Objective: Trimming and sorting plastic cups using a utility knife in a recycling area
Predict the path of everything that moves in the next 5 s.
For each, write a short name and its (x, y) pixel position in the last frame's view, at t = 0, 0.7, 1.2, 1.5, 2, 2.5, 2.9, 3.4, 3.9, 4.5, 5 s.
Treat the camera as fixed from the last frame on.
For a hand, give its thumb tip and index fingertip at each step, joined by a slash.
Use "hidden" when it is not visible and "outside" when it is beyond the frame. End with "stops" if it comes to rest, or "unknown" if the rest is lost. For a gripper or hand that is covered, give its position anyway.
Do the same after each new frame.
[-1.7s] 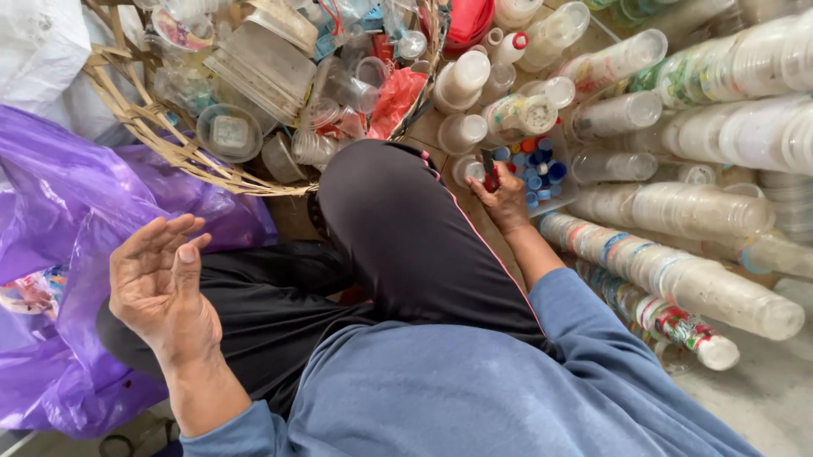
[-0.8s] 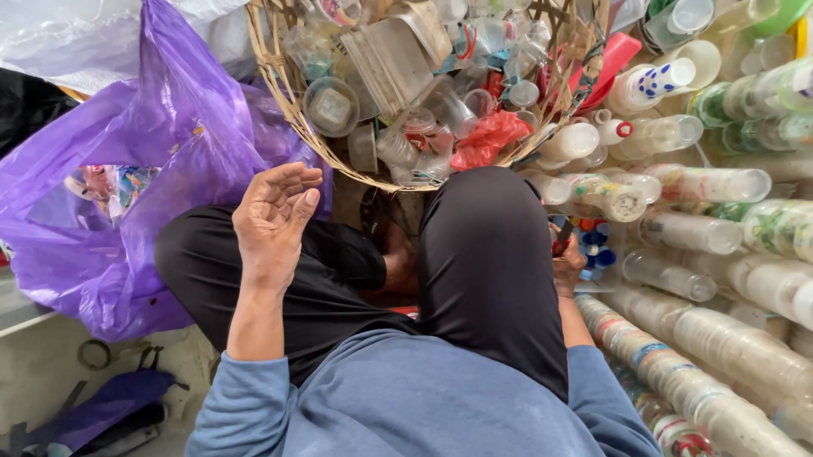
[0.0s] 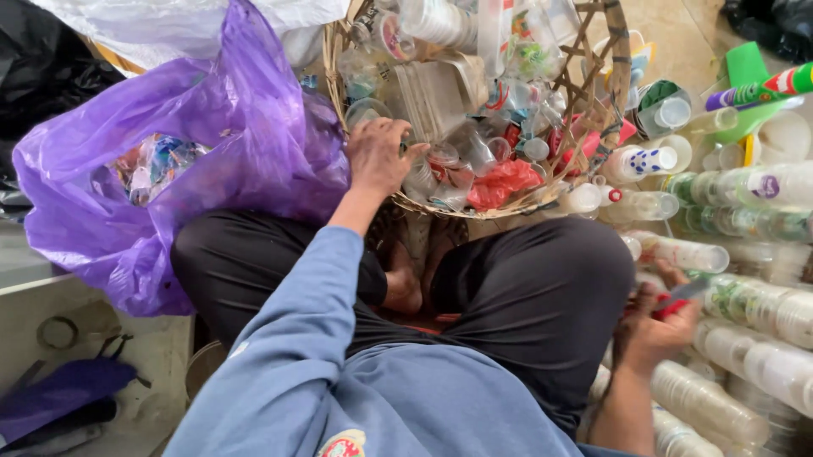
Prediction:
red utility knife: (677, 300) (511, 139) (487, 157) (466, 137) (421, 166) (517, 141) (518, 168) (570, 157) (537, 168) (489, 214) (490, 211)
clear plastic cup: hidden hidden hidden hidden hidden (447, 151) (450, 170) (416, 176) (437, 218) (444, 193) (441, 193)
stack of clear plastic cups: hidden hidden hidden hidden hidden (461, 142) (472, 180) (525, 159) (510, 164) (474, 219) (474, 219)
left hand: (430, 147)/(407, 131) (415, 143)/(408, 134) (415, 144)/(411, 137) (385, 126)/(374, 91) (380, 130)/(351, 97) (462, 190)/(429, 122) (457, 191)/(443, 145) (416, 199)/(404, 163) (403, 224)/(426, 184) (420, 186)/(427, 177) (421, 187)/(423, 170)
right hand: (650, 277)/(674, 270) (496, 160)/(521, 163) (478, 172)/(492, 167) (453, 160)/(462, 152) (433, 190)/(429, 178) (489, 157)/(495, 149) (489, 180)/(496, 175) (529, 158)/(543, 165) (498, 172)/(524, 166) (458, 217)/(460, 203) (455, 220)/(453, 198)

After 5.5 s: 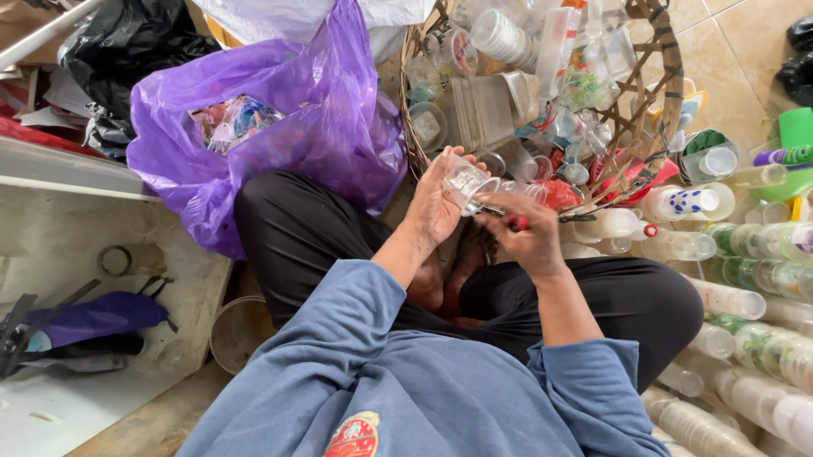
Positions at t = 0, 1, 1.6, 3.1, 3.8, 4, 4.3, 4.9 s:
red utility knife: (511, 221) (507, 204) (518, 196) (503, 203) (497, 209) (512, 203) (528, 192) (557, 186)
clear plastic cup: (467, 185) (468, 198) (464, 188) (468, 187) (469, 186) (449, 157) (438, 156) (455, 161)
left hand: (448, 150)/(460, 148) (463, 161)/(466, 167) (445, 146)/(460, 155) (452, 146)/(445, 170) (457, 148)/(451, 166) (450, 137)/(433, 128) (446, 162)/(447, 130) (454, 158)/(449, 128)
right hand: (476, 219)/(481, 203) (479, 197)/(483, 180) (481, 196)/(492, 188) (496, 216)/(499, 194) (499, 220)/(501, 207) (518, 214)/(521, 204) (535, 204)/(538, 194) (528, 202)/(545, 183)

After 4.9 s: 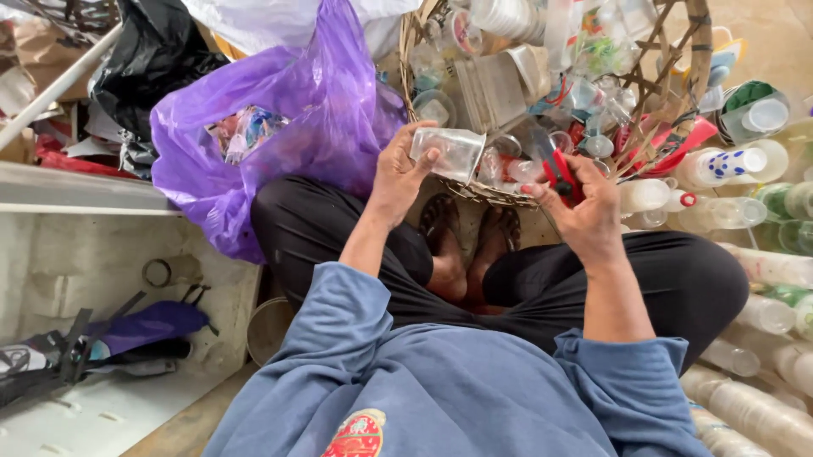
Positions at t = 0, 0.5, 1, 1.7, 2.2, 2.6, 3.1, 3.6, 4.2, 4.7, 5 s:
red utility knife: (556, 168) (559, 169) (564, 179) (565, 175) (540, 193) (543, 190) (579, 191) (529, 214) (539, 196) (618, 213) outside
clear plastic cup: (448, 154) (508, 185) (506, 186) (448, 162) (480, 181) (491, 185) (488, 173) (487, 186) (499, 202) (545, 185) (740, 211)
left hand: (446, 150)/(440, 121) (500, 187)/(501, 155) (494, 179)/(491, 153) (456, 174)/(444, 147) (480, 175)/(475, 157) (489, 185)/(482, 164) (478, 162)/(477, 160) (466, 153)/(469, 162) (486, 169)/(480, 172) (523, 146)/(512, 134) (652, 120)/(708, 52)
right hand: (528, 186)/(544, 166) (498, 180)/(557, 150) (529, 191)/(562, 149) (536, 171)/(546, 151) (482, 208)/(509, 157) (488, 218)/(510, 169) (502, 207)/(547, 158) (489, 214)/(492, 201) (505, 177)/(520, 185) (550, 203)/(596, 160) (744, 218)/outside

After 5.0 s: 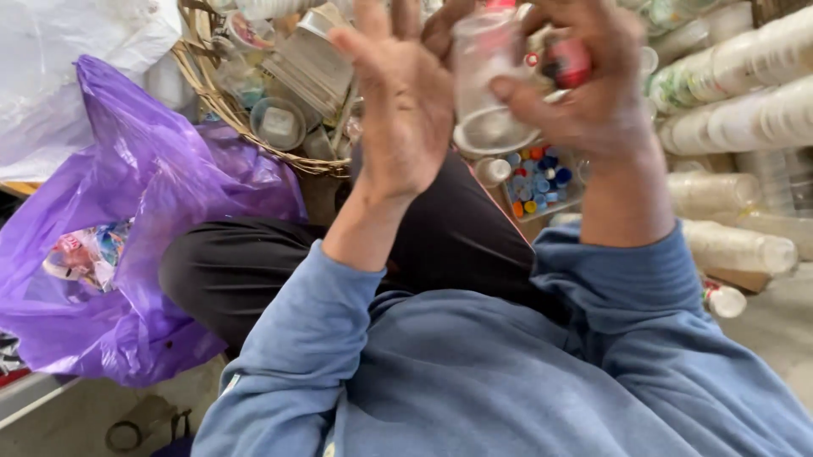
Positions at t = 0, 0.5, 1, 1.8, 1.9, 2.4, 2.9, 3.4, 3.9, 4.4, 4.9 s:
red utility knife: (564, 61) (581, 159) (519, 173) (517, 167) (534, 147) (569, 148) (607, 136) (556, 97) (362, 135) (414, 82) (368, 114)
clear plastic cup: (490, 83) (550, 151) (494, 166) hidden hidden hidden hidden hidden hidden hidden hidden
stack of clear plastic cups: (388, 116) (388, 116) (388, 116) (388, 116) (388, 116) (399, 112) (403, 124) (348, 100) (324, 156) (354, 105) (331, 116)
clear plastic cup: hidden hidden hidden hidden hidden hidden hidden (324, 120) (300, 179) (280, 190) (289, 189)
left hand: (345, 52)/outside (212, 100)/outside (88, 157)/(155, 55) (150, 146)/(190, 106) (168, 122)/(190, 98) (383, 117)/(399, 100) (413, 144)/(391, 94) (353, 140)/(331, 66) (319, 202)/(288, 155) (305, 214)/(267, 152) (317, 200)/(274, 157)
right hand: (500, 87)/(526, 5) (557, 144)/(577, 125) (504, 171)/(513, 155) (503, 177)/(511, 148) (520, 173)/(520, 164) (552, 147)/(554, 131) (583, 120)/(594, 107) (507, 91)/(513, 34) (339, 170)/(323, 121) (363, 134)/(385, 74) (345, 142)/(361, 91)

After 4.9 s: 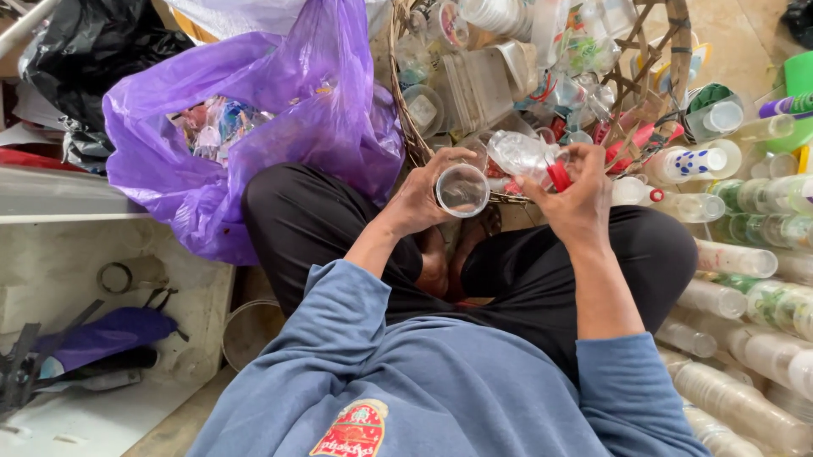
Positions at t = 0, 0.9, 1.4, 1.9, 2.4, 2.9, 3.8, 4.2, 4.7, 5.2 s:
red utility knife: (558, 174) (536, 165) (492, 213) (485, 203) (490, 204) (490, 206) (490, 222) (499, 201) (494, 213) (495, 211)
stack of clear plastic cups: (523, 155) (495, 176) stops
left hand: (474, 213)/(473, 159) (476, 220)/(472, 176) (460, 192)/(461, 175) (462, 192)/(461, 177) (462, 193)/(469, 180) (460, 196)/(466, 182) (470, 208)/(472, 184) (483, 177)/(492, 172) (478, 166)/(484, 167) (473, 167)/(479, 170)
right hand: (521, 181)/(566, 153) (510, 176)/(544, 152) (495, 226)/(497, 207) (493, 216)/(500, 202) (500, 215)/(509, 208) (499, 215)/(503, 205) (493, 230)/(502, 228) (506, 214)/(513, 213) (498, 222)/(502, 217) (501, 219)/(503, 209)

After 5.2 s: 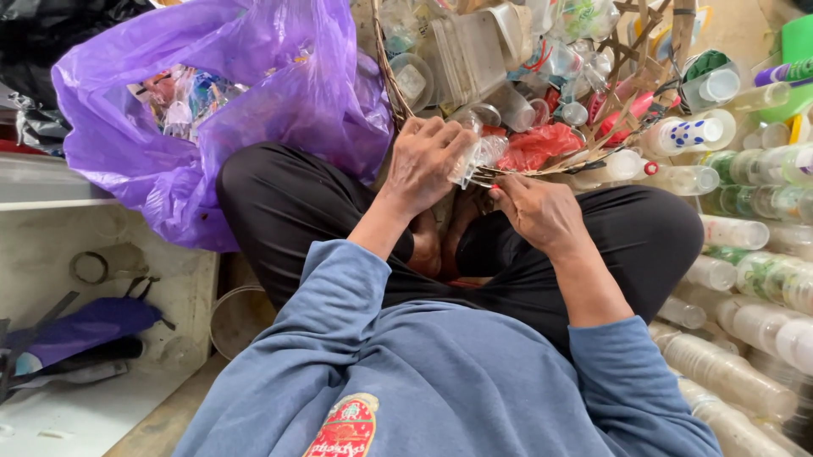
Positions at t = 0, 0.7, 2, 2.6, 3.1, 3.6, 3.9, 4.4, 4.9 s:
red utility knife: (490, 185) (490, 191) (495, 171) (499, 171) (498, 181) (498, 184) (497, 188) (510, 173) (537, 156)
clear plastic cup: (462, 160) (459, 160) (468, 162) (468, 161) (468, 164) (466, 168) (463, 173) (469, 172) (495, 163)
left hand: (468, 138)/(475, 141) (473, 172)/(473, 142) (470, 148)/(483, 143) (477, 145)/(475, 143) (482, 165)/(478, 146) (478, 182)/(479, 155) (472, 177)/(476, 157) (473, 168)/(482, 151) (506, 170)/(504, 144)
right hand: (497, 193)/(499, 183) (491, 199)/(491, 180) (515, 180)/(492, 169) (511, 181)/(499, 166) (508, 186)/(507, 175) (510, 187)/(506, 178) (506, 195)/(505, 187) (516, 181)/(518, 175) (501, 176)/(525, 164)

